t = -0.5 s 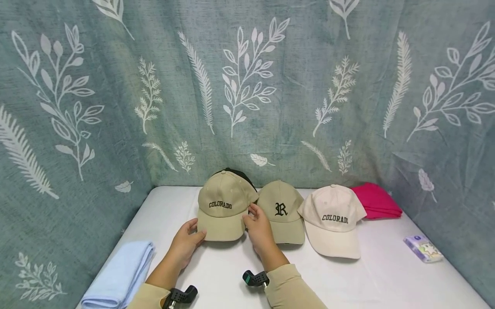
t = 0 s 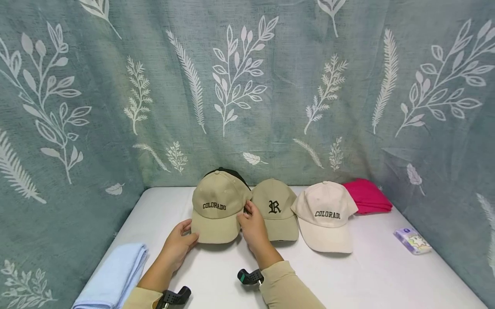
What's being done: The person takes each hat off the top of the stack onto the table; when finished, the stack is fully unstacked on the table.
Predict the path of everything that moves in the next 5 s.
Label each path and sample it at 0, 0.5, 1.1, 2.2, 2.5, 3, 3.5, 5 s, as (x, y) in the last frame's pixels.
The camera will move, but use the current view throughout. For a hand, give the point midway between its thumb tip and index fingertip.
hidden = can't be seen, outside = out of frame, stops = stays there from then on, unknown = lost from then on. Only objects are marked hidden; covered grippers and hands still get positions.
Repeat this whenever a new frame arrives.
khaki COLORADO cap: (218, 207) (219, 207) (219, 210) (225, 218) (233, 220) (245, 226) (259, 231) (311, 249)
left hand: (204, 224) (204, 225) (204, 228) (209, 235) (216, 237) (227, 243) (240, 248) (285, 261)
right hand: (251, 203) (251, 201) (253, 200) (262, 205) (270, 206) (282, 212) (295, 217) (348, 237)

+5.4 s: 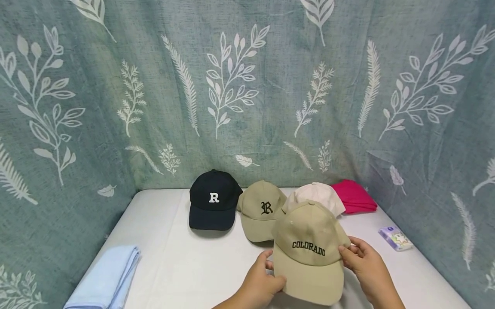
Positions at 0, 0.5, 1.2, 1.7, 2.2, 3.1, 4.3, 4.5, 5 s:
khaki COLORADO cap: (309, 251) (324, 253) (326, 260) (327, 261) (330, 261) (334, 265) (331, 260) stops
left hand: (283, 260) (298, 263) (304, 272) (309, 279) (310, 280) (308, 275) (290, 270) (283, 267) (259, 255)
right hand: (344, 238) (358, 241) (357, 251) (361, 249) (364, 249) (368, 252) (380, 239) (373, 231) (337, 214)

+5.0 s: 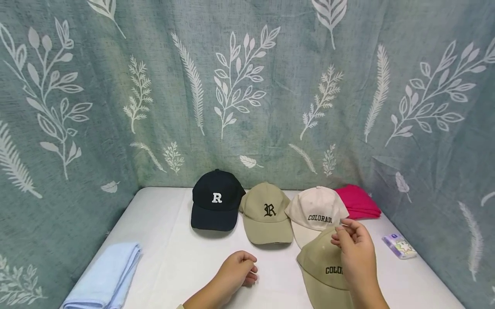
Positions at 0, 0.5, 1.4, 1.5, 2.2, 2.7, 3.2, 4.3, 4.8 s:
left hand: (261, 258) (241, 250) (200, 228) (199, 226) (200, 219) (200, 219) (200, 217) (199, 220) (198, 221)
right hand: (342, 220) (299, 218) (267, 212) (264, 211) (253, 206) (246, 203) (241, 207) (240, 210) (239, 210)

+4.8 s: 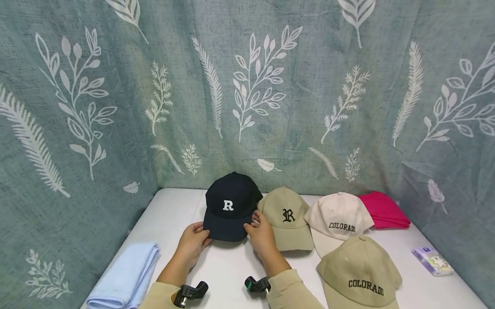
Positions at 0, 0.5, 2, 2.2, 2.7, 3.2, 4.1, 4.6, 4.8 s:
navy cap with white R: (229, 208) (230, 211) (236, 224) (242, 227) (254, 230) (267, 234) (286, 243) (284, 249) (283, 251)
left hand: (214, 224) (214, 224) (221, 240) (226, 242) (238, 246) (250, 252) (266, 261) (265, 267) (264, 268)
right hand: (256, 215) (255, 213) (263, 221) (269, 223) (282, 227) (296, 232) (315, 240) (310, 247) (308, 249)

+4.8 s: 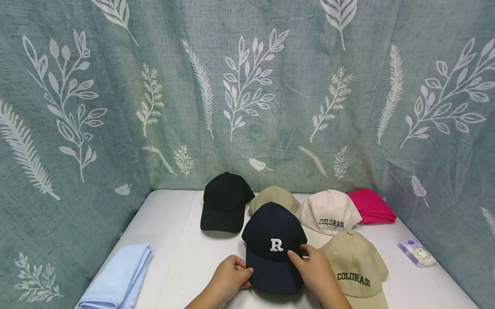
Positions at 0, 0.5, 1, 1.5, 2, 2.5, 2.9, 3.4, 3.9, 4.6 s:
left hand: (256, 265) (257, 269) (258, 270) (257, 268) (250, 263) (229, 248) (208, 235) (202, 225) (205, 217) (207, 218)
right hand: (299, 245) (297, 250) (298, 252) (304, 248) (303, 238) (290, 225) (270, 209) (253, 201) (243, 196) (240, 202)

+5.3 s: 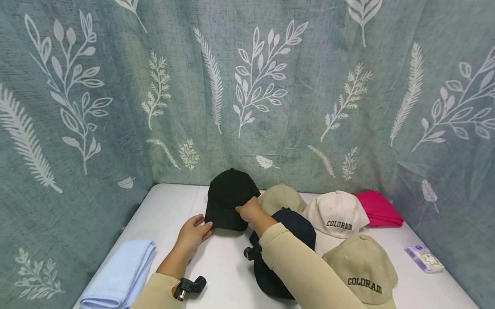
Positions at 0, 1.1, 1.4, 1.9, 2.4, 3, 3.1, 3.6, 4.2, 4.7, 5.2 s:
plain black cap: (230, 199) (225, 199) (223, 202) (219, 209) (218, 219) (219, 229) (219, 231) (220, 239) (220, 251) stops
left hand: (214, 217) (210, 216) (208, 219) (205, 226) (205, 233) (204, 237) (204, 238) (205, 247) (203, 259) (202, 263) (204, 254)
right hand: (251, 200) (245, 197) (242, 199) (241, 205) (240, 216) (242, 227) (242, 228) (244, 236) (243, 250) (243, 253) (244, 249)

